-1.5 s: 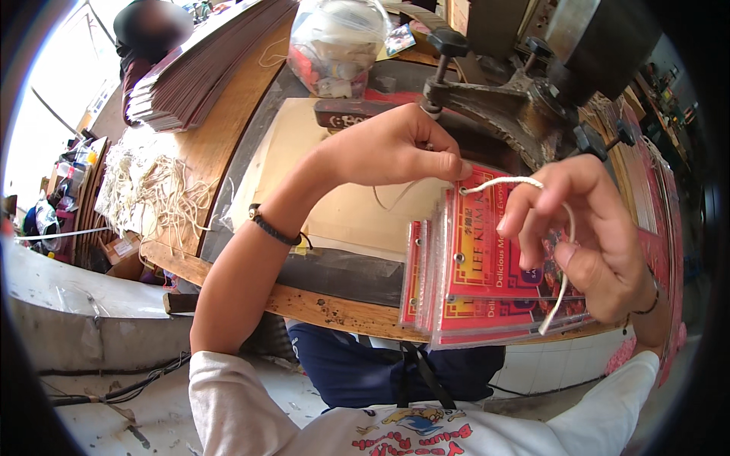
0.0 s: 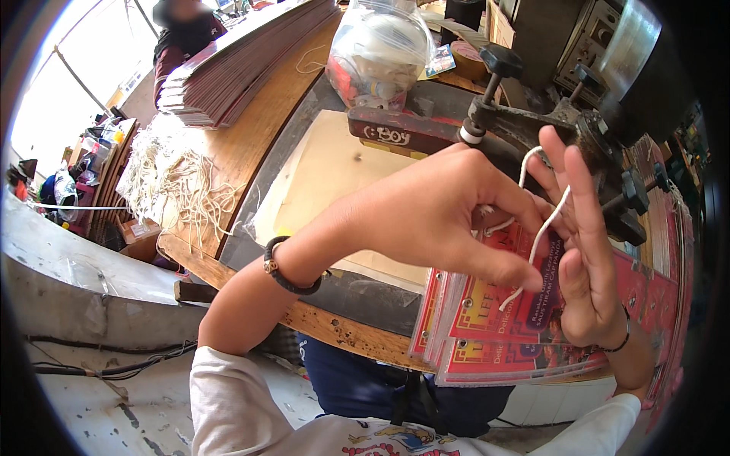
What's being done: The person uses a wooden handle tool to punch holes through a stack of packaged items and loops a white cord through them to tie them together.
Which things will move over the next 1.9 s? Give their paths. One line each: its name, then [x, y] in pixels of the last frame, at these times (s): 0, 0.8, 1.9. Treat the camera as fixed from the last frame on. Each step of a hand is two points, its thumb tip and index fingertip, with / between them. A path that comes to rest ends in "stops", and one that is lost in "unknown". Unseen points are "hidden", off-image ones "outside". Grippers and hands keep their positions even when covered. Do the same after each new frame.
white cord: [550, 182] [526, 163] [540, 187]
left hand: [524, 273]/[525, 254] [521, 265]/[508, 252] [488, 293]/[487, 223]
right hand: [578, 268]/[562, 138] [495, 287]/[533, 233] [500, 296]/[511, 280]

